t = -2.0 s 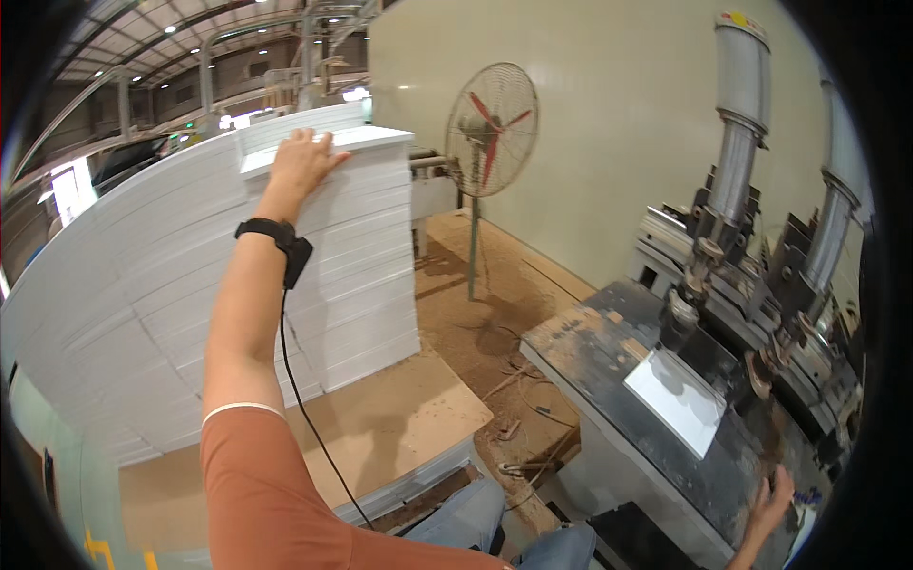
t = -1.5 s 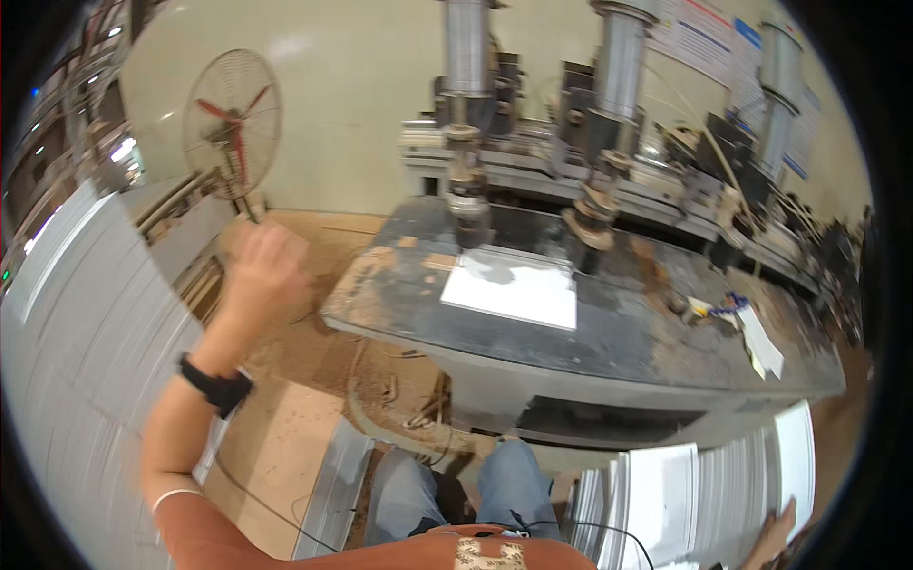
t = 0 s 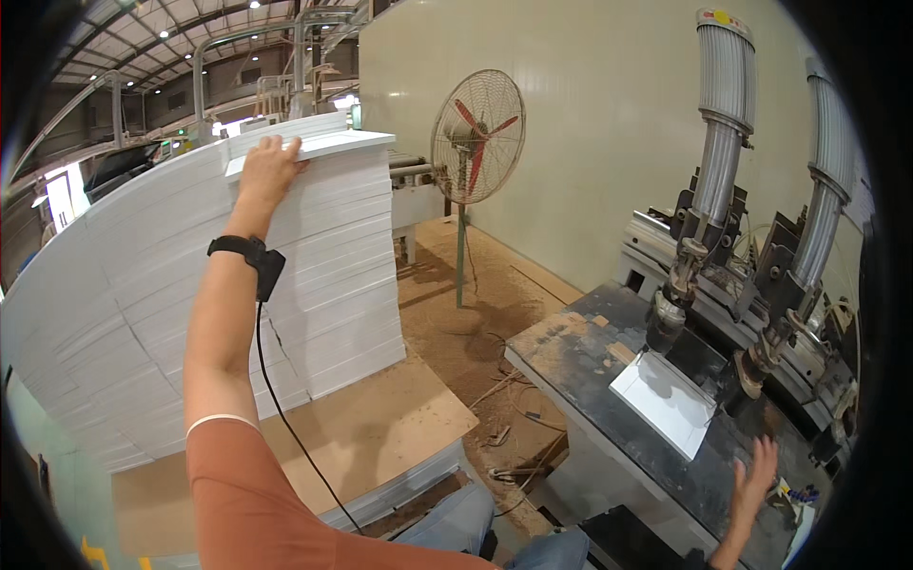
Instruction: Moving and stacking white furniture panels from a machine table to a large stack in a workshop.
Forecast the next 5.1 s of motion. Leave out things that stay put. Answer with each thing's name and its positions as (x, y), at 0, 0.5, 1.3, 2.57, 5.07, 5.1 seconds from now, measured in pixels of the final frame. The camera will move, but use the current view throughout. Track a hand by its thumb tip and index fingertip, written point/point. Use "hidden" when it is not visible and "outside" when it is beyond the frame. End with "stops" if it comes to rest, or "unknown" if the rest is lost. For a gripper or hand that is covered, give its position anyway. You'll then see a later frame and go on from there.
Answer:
white furniture panel: (314, 148) (338, 143) (338, 143) hidden hidden hidden
white furniture panel: (663, 402) (663, 402) (573, 460) (309, 136) hidden hidden
white furniture panel: hidden hidden (692, 419) (674, 400) hidden hidden
left hand: (301, 155)/(296, 138) (432, 210)/(439, 178) (523, 459)/(548, 457) (459, 236)/(471, 209) (649, 437)/(650, 409) (648, 441)/(648, 412)

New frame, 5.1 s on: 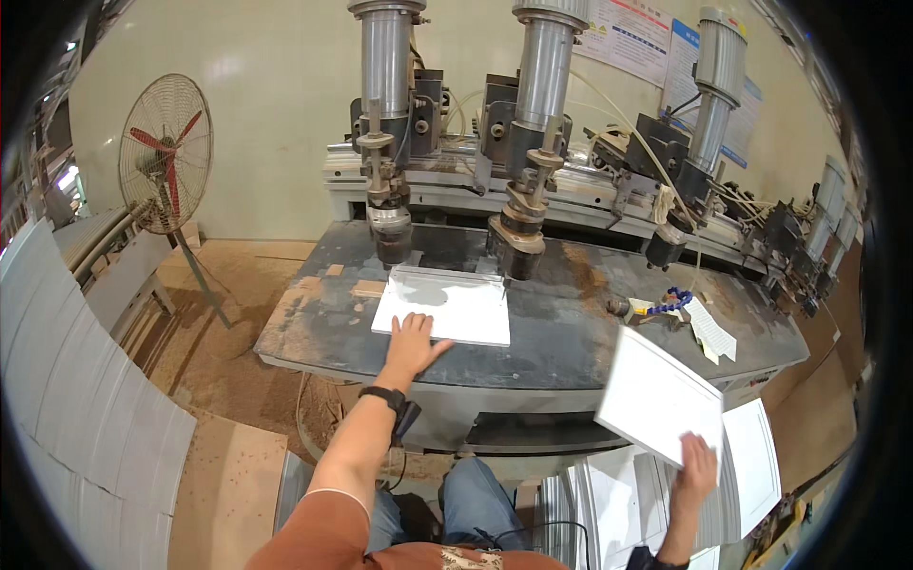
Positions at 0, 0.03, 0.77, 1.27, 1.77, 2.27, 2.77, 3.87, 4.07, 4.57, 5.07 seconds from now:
white furniture panel: (442, 306) (443, 308) (120, 354) hidden hidden hidden hidden hidden hidden hidden hidden
white furniture panel: (662, 400) (644, 390) (436, 303) (440, 311) (440, 311) (439, 342) (254, 419) hidden hidden hidden hidden
white furniture panel: (752, 463) (752, 463) hidden hidden (751, 454) (569, 376) (446, 305) (441, 303) (440, 301) (438, 311) (438, 311)
left hand: (451, 348)/(434, 322) (452, 352)/(434, 327) (88, 409)/(91, 391) unknown
right hand: (694, 468)/(694, 446) (681, 455)/(677, 432) (467, 343)/(465, 319) (597, 332)/(594, 301) (743, 500)/(759, 480) (642, 430)/(633, 405) (486, 344)/(490, 324) (488, 327)/(491, 327) (489, 326)/(492, 327) (456, 389)/(452, 355) (455, 409)/(454, 383)

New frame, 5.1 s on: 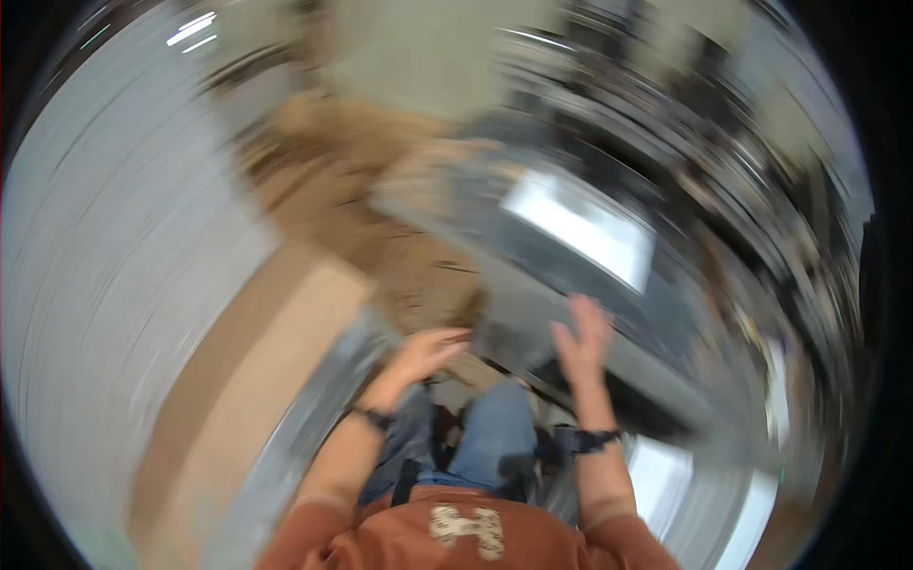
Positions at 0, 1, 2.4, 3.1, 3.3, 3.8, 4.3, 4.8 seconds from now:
white furniture panel: (579, 228) (579, 228) (579, 228) (416, 365) (285, 408) (172, 438) stops
white furniture panel: hidden hidden (644, 479) (598, 240) (589, 220) stops
white furniture panel: hidden hidden hidden hidden hidden hidden (639, 506) (685, 396)
left hand: (457, 350)/(458, 336) (328, 507)/(317, 501) (580, 284)/(581, 251) (374, 390)/(396, 376) (279, 450)/(288, 429) (203, 461)/(189, 442) (300, 409)/(280, 378) (589, 269)/(578, 232)
right hand: (558, 330)/(571, 302) (547, 419)/(547, 412) (612, 537)/(634, 514) (610, 302)/(616, 278) (616, 268)/(621, 250) (636, 319)/(642, 293) (584, 531)/(624, 512) (658, 500)/(680, 466)

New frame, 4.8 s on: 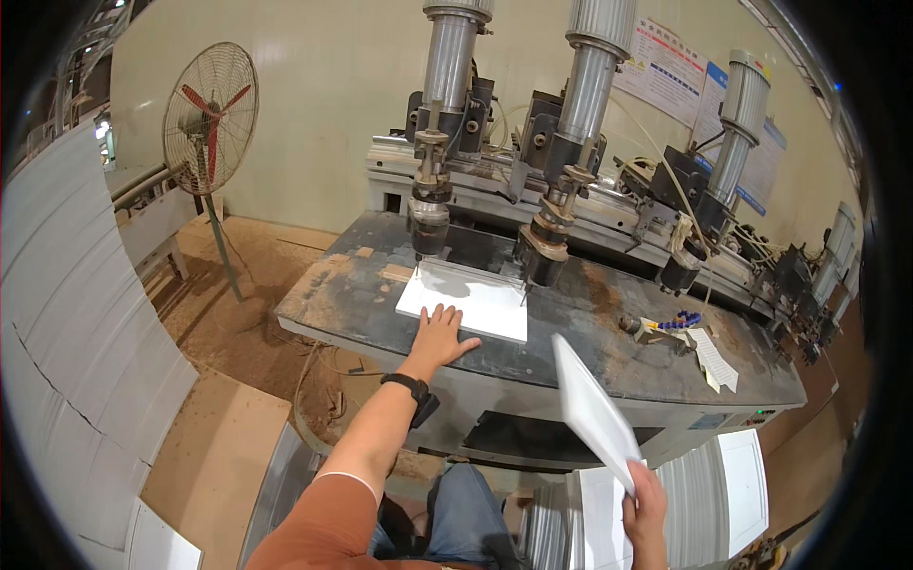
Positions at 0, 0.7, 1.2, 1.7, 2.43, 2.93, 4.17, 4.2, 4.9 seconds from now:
white furniture panel: (464, 301) (258, 559) (153, 566) (155, 564) (155, 564) (155, 564) hidden hidden hidden
white furniture panel: (596, 410) (463, 294) (465, 300) (465, 300) (426, 375) (225, 549) (163, 540) stops
white furniture panel: hidden hidden hidden (606, 516) (510, 335) (461, 294) (466, 306) (466, 305) (214, 550)
white furniture panel: hidden hidden hidden hidden hidden hidden (609, 445) (601, 429) (460, 299)
left hand: (477, 340)/(458, 310) outside outside (213, 529)/(177, 490) (417, 402)/(422, 387) outside (479, 344)/(460, 314) (481, 344)/(460, 314) outside
right hand: (625, 501)/(629, 466) (499, 323)/(500, 306) (575, 452)/(576, 424) outside/(596, 541) (566, 380)/(558, 360) (500, 324)/(501, 306) (629, 529)/(628, 503) (630, 516)/(625, 493) (499, 331)/(500, 317)

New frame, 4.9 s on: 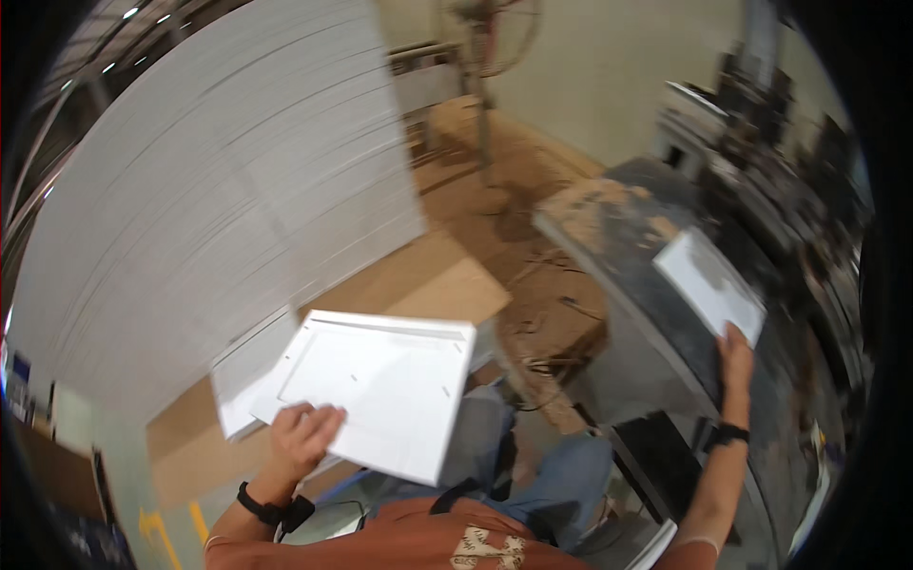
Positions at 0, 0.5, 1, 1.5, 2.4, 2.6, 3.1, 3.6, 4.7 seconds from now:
white furniture panel: (371, 392) (263, 367) (299, 360) (299, 360) hidden hidden hidden hidden hidden
white furniture panel: (710, 286) (711, 293) (711, 293) (657, 346) (258, 363) (261, 360) (333, 376) (333, 376) hidden
white furniture panel: hidden hidden (668, 569) (734, 352) (713, 294) (713, 294) (715, 291) (606, 372) hidden
white furniture panel: hidden hidden hidden hidden hidden hidden (692, 564) (724, 335) (702, 287)
left hand: (324, 429)/(340, 412) (274, 413)/(252, 381) (677, 339)/(696, 311) (622, 371)/(638, 357) (278, 409)/(260, 377) (284, 402)/(256, 361) (696, 340)/(705, 302) (550, 387)/(568, 381) (329, 357)/(312, 329)
right hand: (724, 340)/(730, 327) (661, 542)/(698, 520) outside (744, 425)/(746, 401) (679, 481)/(701, 451) outside outside (733, 400)/(735, 371) outside

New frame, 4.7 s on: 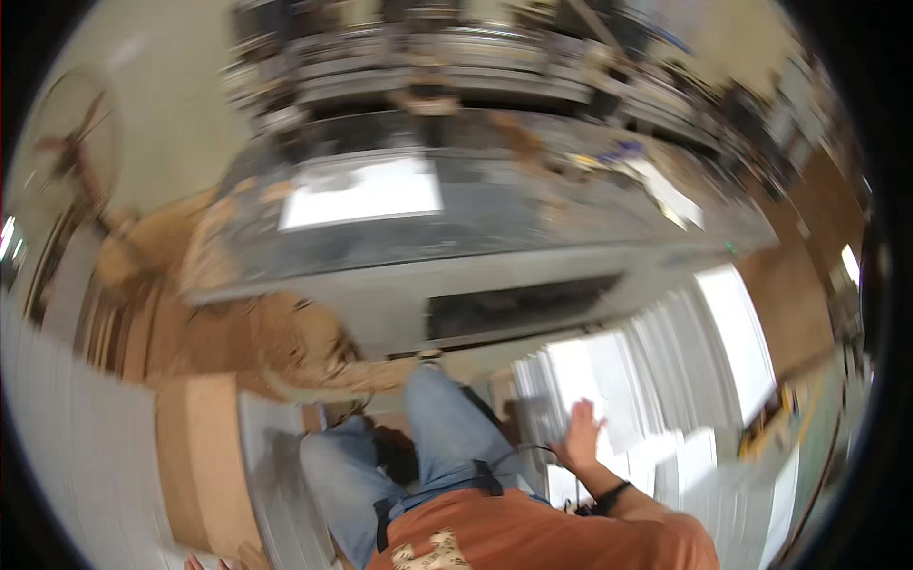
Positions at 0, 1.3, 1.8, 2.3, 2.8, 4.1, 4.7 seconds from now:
white furniture panel: (361, 192) (213, 537) outside outside outside hidden hidden
white furniture panel: (585, 388) (363, 187) (357, 195) (357, 195) (359, 193) outside outside
white furniture panel: hidden hidden hidden (591, 366) (553, 266) (381, 186) (369, 192)
white furniture panel: hidden hidden hidden hidden hidden (582, 363) (604, 375)
left hand: (220, 555)/(193, 553) outside/(247, 565) outside (242, 508)/(214, 503) (391, 236)/(358, 209) outside (377, 230)/(354, 200)
right hand: (556, 442)/(577, 403) (398, 218)/(400, 193) (402, 267)/(384, 238) (561, 428)/(589, 398) (607, 361)/(597, 330) (555, 408)/(581, 378) (603, 416)/(611, 390)

